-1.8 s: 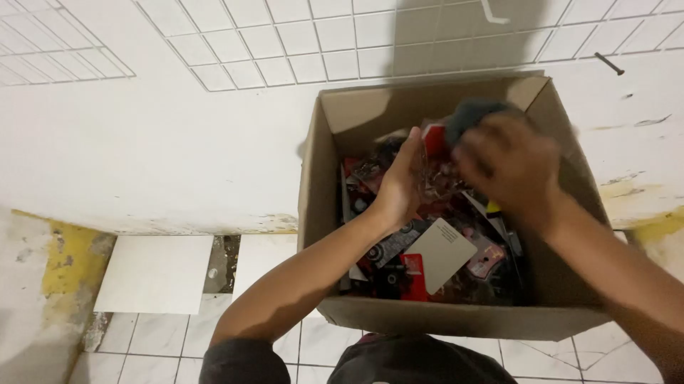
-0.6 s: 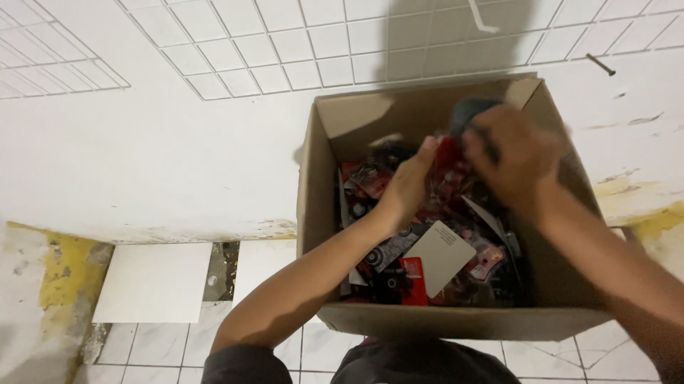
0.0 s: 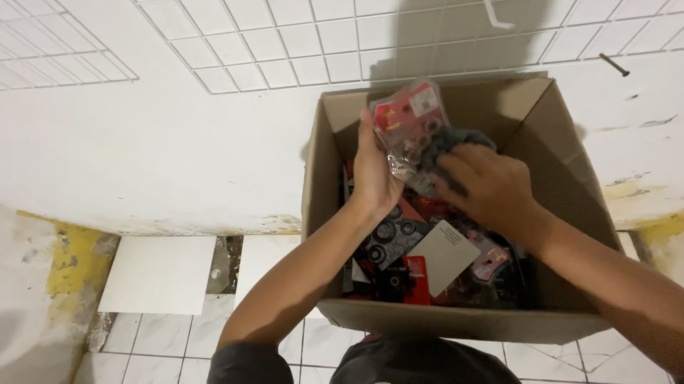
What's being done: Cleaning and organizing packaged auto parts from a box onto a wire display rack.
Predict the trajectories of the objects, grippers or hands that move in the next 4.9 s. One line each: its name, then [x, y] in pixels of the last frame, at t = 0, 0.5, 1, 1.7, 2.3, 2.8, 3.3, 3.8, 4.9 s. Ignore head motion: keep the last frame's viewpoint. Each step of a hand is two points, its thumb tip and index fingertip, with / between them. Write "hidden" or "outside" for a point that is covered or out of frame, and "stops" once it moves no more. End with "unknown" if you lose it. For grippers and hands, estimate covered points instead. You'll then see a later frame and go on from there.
stack of red and clear blister packs: [413, 133] [425, 137] [432, 146] [424, 144] [427, 153] [430, 193] [441, 179] [447, 170] [449, 178]
gray cloth with yellow patch: [451, 153] [447, 158] [440, 174] [447, 167] [485, 125] [449, 149] [468, 128] [481, 122] [472, 132]
left hand: [362, 113]/[406, 106] [379, 116]/[422, 109] [383, 116]/[421, 120] [377, 110]/[427, 124] [390, 120]/[432, 124] [423, 128]/[432, 132] [417, 136]/[450, 141] [416, 134]/[457, 134] [433, 135]/[437, 114]
right hand: [437, 176]/[445, 159] [428, 186]/[438, 177] [420, 210]/[418, 196] [429, 206]/[432, 186] [470, 138]/[480, 136] [439, 181]/[441, 169] [454, 155]/[465, 144] [469, 130]/[478, 127] [459, 138]/[474, 131]

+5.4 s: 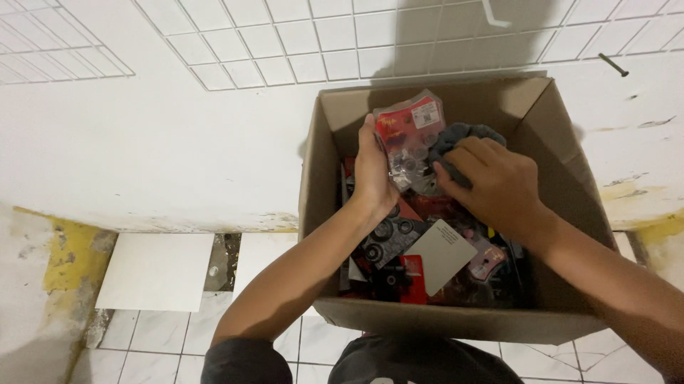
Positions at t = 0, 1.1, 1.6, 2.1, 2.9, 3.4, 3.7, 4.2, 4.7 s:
stack of red and clear blister packs: [411, 141] [418, 141] [446, 187] [441, 171] [438, 178] [437, 165] [416, 145] [429, 148] [431, 166]
gray cloth with yellow patch: [462, 146] [439, 170] [467, 134] [472, 124] [471, 125] [483, 124] [466, 149] [492, 142] [462, 148]
left hand: [363, 113]/[398, 116] [382, 119]/[411, 112] [421, 136]/[460, 144] [415, 132]/[461, 141] [418, 137]/[457, 136] [408, 129]/[447, 133] [372, 121]/[413, 114] [381, 114]/[421, 112] [408, 115]/[433, 117]
right hand: [438, 163]/[455, 163] [414, 200]/[424, 186] [444, 153]/[453, 141] [462, 138]/[469, 132] [451, 156]/[461, 147] [471, 131]/[485, 126] [459, 150]/[470, 143] [480, 115]/[496, 114] [444, 147]/[461, 140]

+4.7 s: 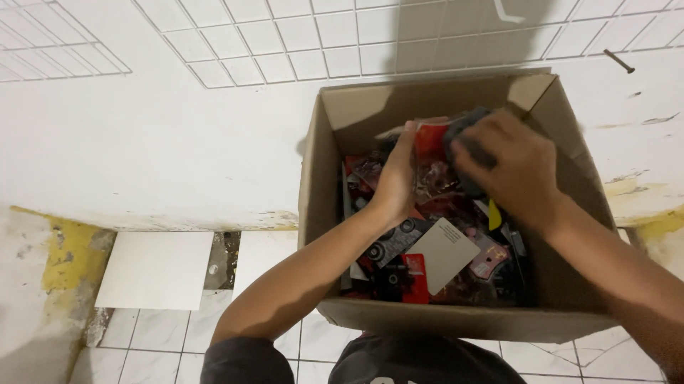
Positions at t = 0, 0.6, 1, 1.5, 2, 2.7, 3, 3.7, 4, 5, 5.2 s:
stack of red and clear blister packs: [436, 162] [456, 142] [455, 142] [449, 147] [439, 168] [436, 153] [411, 134] [418, 134] [453, 173] [443, 176] [451, 165]
gray cloth with yellow patch: [468, 144] [451, 161] [448, 158] [446, 149] [468, 120] [485, 119] [459, 146] [443, 167] [472, 142] [463, 134] [496, 124]
left hand: [414, 110]/[438, 113] [422, 130]/[463, 128] [422, 129]/[462, 130] [429, 115]/[452, 117] [431, 117]/[441, 112] [396, 116]/[443, 121] [367, 110]/[406, 101] [374, 108]/[406, 100] [429, 135]/[472, 141] [437, 124]/[445, 115] [424, 131]/[465, 128]
right hand: [449, 143]/[466, 136] [426, 196]/[429, 191] [425, 190]/[430, 186] [434, 191]/[435, 174] [454, 156]/[466, 140] [473, 129]/[488, 121] [435, 173]/[447, 160] [418, 202]/[426, 186] [467, 132]/[475, 123] [436, 150]/[453, 141] [483, 116]/[497, 110]

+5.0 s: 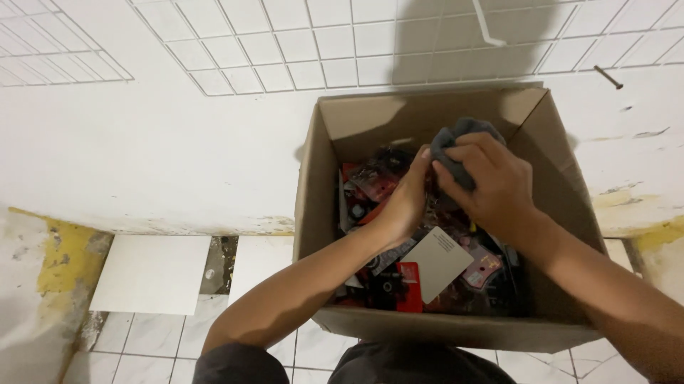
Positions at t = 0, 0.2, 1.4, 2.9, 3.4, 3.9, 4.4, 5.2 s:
stack of red and clear blister packs: [440, 190] [448, 179] [429, 154] [424, 162] [421, 164] [416, 176] [428, 205] [428, 206]
gray cloth with yellow patch: [460, 149] [492, 140] [431, 188] [433, 176] [434, 194] [444, 166] [453, 155] [444, 156]
left hand: [434, 140]/[443, 130] [422, 145]/[461, 144] [391, 125]/[428, 123] [411, 120]/[446, 135] [400, 120]/[420, 123] [395, 123]/[424, 155] [419, 151]/[437, 160] [417, 137]/[437, 148]
right hand: [433, 163]/[450, 155] [479, 132]/[493, 126] [419, 205]/[427, 176] [425, 212]/[426, 187] [428, 233]/[426, 217] [437, 201]/[444, 182] [437, 183]/[440, 160] [434, 193]/[438, 173]

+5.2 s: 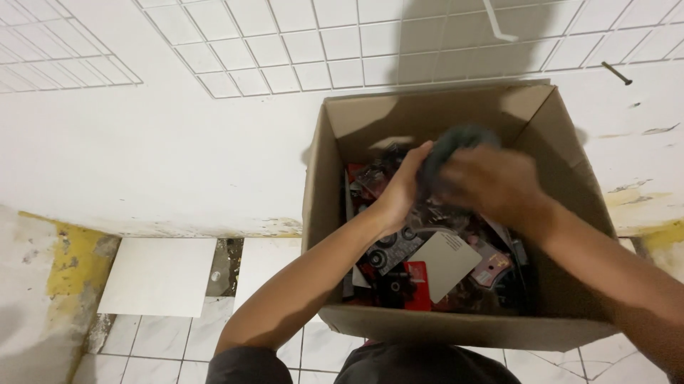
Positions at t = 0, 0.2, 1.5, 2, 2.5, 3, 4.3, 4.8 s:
stack of red and clear blister packs: [436, 203] [443, 174] [429, 161] [427, 163] [429, 162] [437, 194] [440, 137] [434, 133]
gray cloth with yellow patch: [451, 153] [436, 205] [441, 186] [440, 201] [442, 177] [467, 142] [513, 135] [495, 132]
left hand: [425, 133]/[444, 144] [425, 128]/[451, 148] [410, 122]/[443, 129] [400, 108]/[438, 128] [405, 117]/[439, 134] [426, 132]/[449, 143] [417, 134]/[427, 125] [412, 107]/[398, 104]
right hand: [442, 189]/[446, 169] [429, 244]/[433, 230] [432, 219]/[440, 203] [426, 230]/[427, 217] [431, 213]/[427, 199] [450, 176]/[443, 164] [494, 132]/[504, 109] [479, 135]/[489, 117]

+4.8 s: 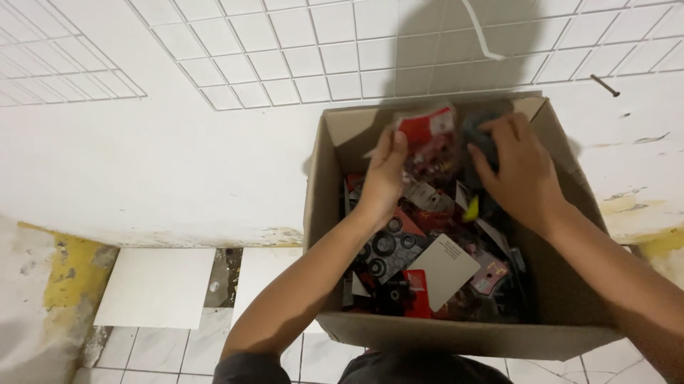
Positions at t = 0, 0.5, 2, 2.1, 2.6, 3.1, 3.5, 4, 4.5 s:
stack of red and clear blister packs: [430, 144] [455, 149] outside outside outside outside outside hidden hidden
gray cloth with yellow patch: [483, 144] [568, 207] [568, 207] [568, 207] [568, 207] [568, 207] [568, 207] [568, 207] [496, 256]
left hand: [408, 120]/[395, 116] [443, 162]/[419, 123] unknown
right hand: [475, 145]/[484, 128] [465, 235]/[474, 165] unknown

